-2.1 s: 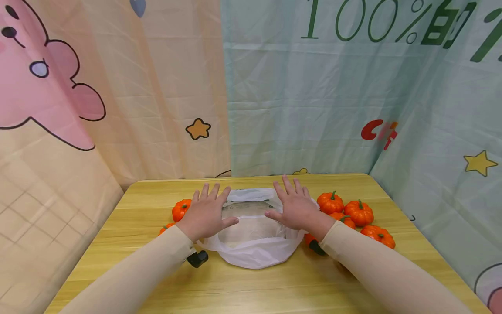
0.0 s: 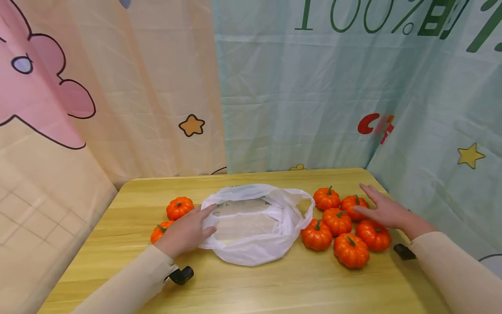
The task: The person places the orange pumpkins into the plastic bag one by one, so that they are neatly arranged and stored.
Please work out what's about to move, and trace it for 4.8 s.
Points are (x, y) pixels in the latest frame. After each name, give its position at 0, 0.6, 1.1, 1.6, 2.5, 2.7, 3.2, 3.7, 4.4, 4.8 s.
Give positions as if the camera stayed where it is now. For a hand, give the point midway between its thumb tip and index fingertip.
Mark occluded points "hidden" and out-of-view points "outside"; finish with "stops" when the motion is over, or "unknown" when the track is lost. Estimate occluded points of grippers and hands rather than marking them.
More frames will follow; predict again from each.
small orange pumpkin: (354, 208) (354, 208) (355, 207) (355, 205) (331, 180) (306, 181) (259, 191) (231, 206) (227, 212) (227, 212)
right hand: (356, 197) (359, 202) (357, 205) (358, 203) (332, 179) (309, 179) (259, 189) (230, 205) (227, 209) (226, 210)

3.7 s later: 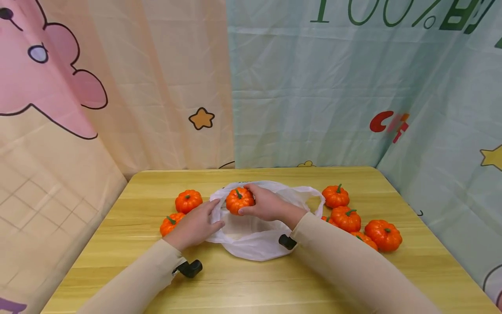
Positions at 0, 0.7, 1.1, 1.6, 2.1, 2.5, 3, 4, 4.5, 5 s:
right hand: (238, 201) (235, 204) (234, 205) (234, 206) (233, 206) (235, 205) (249, 188) (329, 164) (354, 179) (369, 205)

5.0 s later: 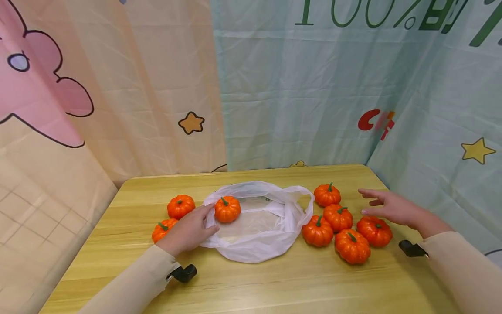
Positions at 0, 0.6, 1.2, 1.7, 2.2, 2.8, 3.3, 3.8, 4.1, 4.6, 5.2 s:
small orange pumpkin: (374, 231) (374, 231) (374, 231) (373, 231) (373, 230) (372, 207) (349, 183) (310, 178) (289, 180) (264, 187) (252, 200)
right hand: (360, 202) (371, 221) (372, 229) (372, 229) (373, 228) (370, 205) (347, 181) (309, 177) (286, 179) (262, 186) (251, 198)

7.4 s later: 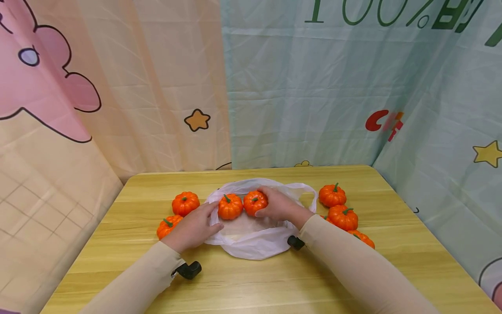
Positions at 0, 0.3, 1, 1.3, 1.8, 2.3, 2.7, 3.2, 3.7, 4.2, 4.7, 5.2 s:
right hand: (253, 203) (253, 203) (254, 201) (254, 202) (256, 201) (259, 195) (267, 183) (289, 167) (313, 166) (328, 171) (334, 181) (334, 187)

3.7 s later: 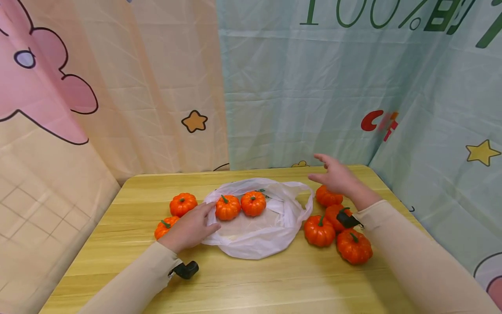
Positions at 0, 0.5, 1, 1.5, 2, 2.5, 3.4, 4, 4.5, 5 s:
small orange pumpkin: (329, 197) (329, 197) (329, 197) (329, 197) (329, 197) (329, 195) (330, 195) (332, 190) (325, 175) (311, 168)
right hand: (310, 166) (325, 171) (330, 181) (331, 186) (331, 190) (332, 193) (332, 193) (333, 187) (328, 173) (314, 166)

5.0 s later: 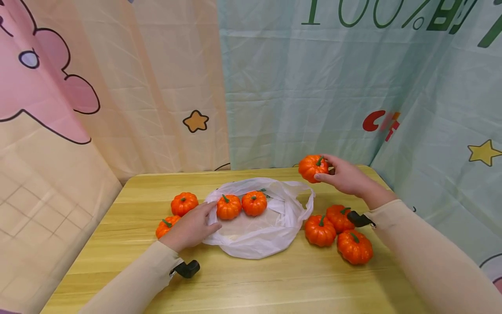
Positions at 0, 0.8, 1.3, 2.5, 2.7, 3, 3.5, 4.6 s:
small orange pumpkin: (313, 168) (280, 182) (278, 192) (280, 201) stops
right hand: (315, 166) (282, 180) (278, 188) (281, 198) (281, 200) (283, 200) stops

